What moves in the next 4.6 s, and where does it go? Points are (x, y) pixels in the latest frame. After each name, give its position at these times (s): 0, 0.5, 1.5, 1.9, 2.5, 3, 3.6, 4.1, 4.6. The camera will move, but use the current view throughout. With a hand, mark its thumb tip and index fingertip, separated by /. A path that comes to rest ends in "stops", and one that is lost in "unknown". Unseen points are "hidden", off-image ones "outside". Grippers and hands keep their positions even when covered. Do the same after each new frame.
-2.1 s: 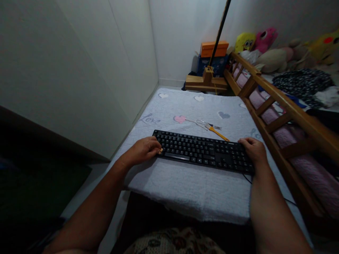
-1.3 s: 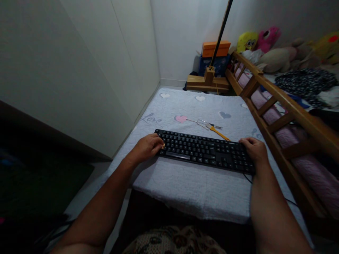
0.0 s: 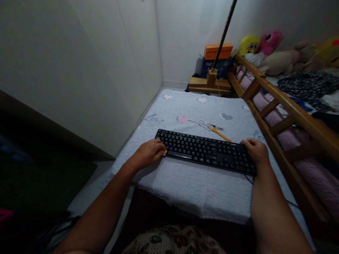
small yellow cleaning sponge: (165, 153) (165, 141) (164, 139) (162, 147) (160, 141) (159, 148) (159, 139) (155, 146) (152, 146)
left hand: (163, 152)/(165, 155) (164, 140)/(165, 142) (163, 139)/(164, 140) (160, 145)/(162, 148) (159, 141)/(160, 142) (157, 146)/(159, 149) (158, 139)/(159, 140) (154, 146)/(156, 148) (151, 145)/(151, 149)

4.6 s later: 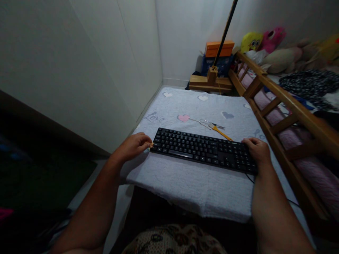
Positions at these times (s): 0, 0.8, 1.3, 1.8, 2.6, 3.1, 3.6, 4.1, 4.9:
small yellow cleaning sponge: (152, 145) (159, 147) (162, 134) (158, 144) (166, 136) (169, 137) (165, 149) (173, 135) (171, 147)
left hand: (152, 144)/(151, 147) (158, 146)/(159, 148) (161, 134)/(162, 135) (158, 143)/(159, 145) (164, 136)/(165, 137) (167, 136)/(169, 138) (163, 147)/(165, 151) (172, 134)/(174, 136) (169, 146)/(170, 150)

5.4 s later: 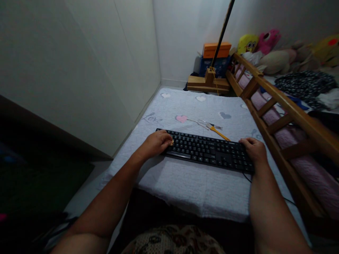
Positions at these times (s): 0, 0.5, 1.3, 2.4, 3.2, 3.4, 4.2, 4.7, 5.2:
small yellow cleaning sponge: (172, 143) (175, 138) (170, 154) (177, 149) (182, 140) (180, 147) (184, 137) (184, 147) (178, 154)
left hand: (170, 142)/(172, 145) (174, 137)/(175, 139) (169, 153)/(170, 157) (176, 148)/(176, 151) (181, 140)/(182, 142) (178, 147)/(180, 149) (183, 137)/(184, 138) (183, 146)/(183, 149) (176, 153)/(177, 157)

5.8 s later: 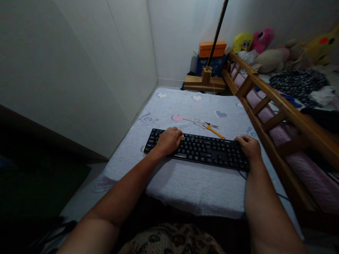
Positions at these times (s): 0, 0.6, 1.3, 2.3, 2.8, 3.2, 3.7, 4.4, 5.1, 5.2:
small yellow cleaning sponge: (182, 137) (180, 151) (184, 138) (185, 137) (184, 141) (190, 138) (190, 146) (187, 145) (186, 145) (186, 147)
left hand: (181, 136)/(181, 137) (179, 151)/(179, 154) (182, 138)/(184, 139) (184, 137)/(184, 138) (184, 140)/(183, 143) (189, 137)/(188, 139) (189, 145)/(187, 148) (185, 143)/(186, 146) (185, 143)/(185, 146) (185, 146)/(185, 149)

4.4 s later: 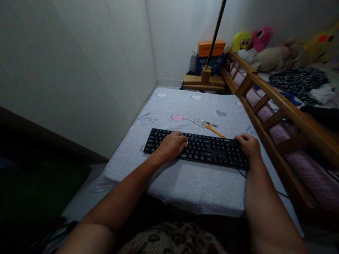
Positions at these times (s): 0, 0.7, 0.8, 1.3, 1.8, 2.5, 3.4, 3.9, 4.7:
small yellow cleaning sponge: (186, 144) (186, 144) (186, 147) (184, 154) (182, 150) (181, 152) (191, 156) (193, 146) (192, 145)
left hand: (185, 143)/(186, 145) (185, 142)/(184, 145) (185, 145)/(184, 149) (183, 153)/(183, 156) (180, 150)/(181, 153) (179, 152)/(180, 155) (191, 155)/(188, 158) (192, 145)/(190, 149) (192, 144)/(190, 147)

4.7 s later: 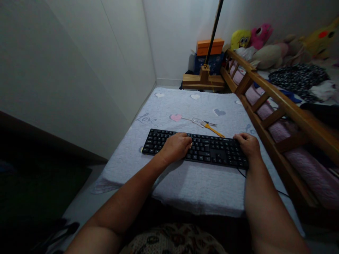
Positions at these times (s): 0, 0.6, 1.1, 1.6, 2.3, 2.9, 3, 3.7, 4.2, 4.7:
small yellow cleaning sponge: (190, 145) (191, 150) (195, 137) (194, 147) (194, 157) (200, 140) (200, 142) (200, 157) (203, 153) (201, 142)
left hand: (190, 144)/(188, 148) (190, 149)/(189, 152) (195, 136)/(194, 138) (193, 145)/(192, 149) (193, 156)/(193, 160) (200, 139)/(198, 142) (200, 140)/(199, 143) (199, 157)/(198, 159) (201, 153)/(201, 156) (200, 140)/(199, 142)

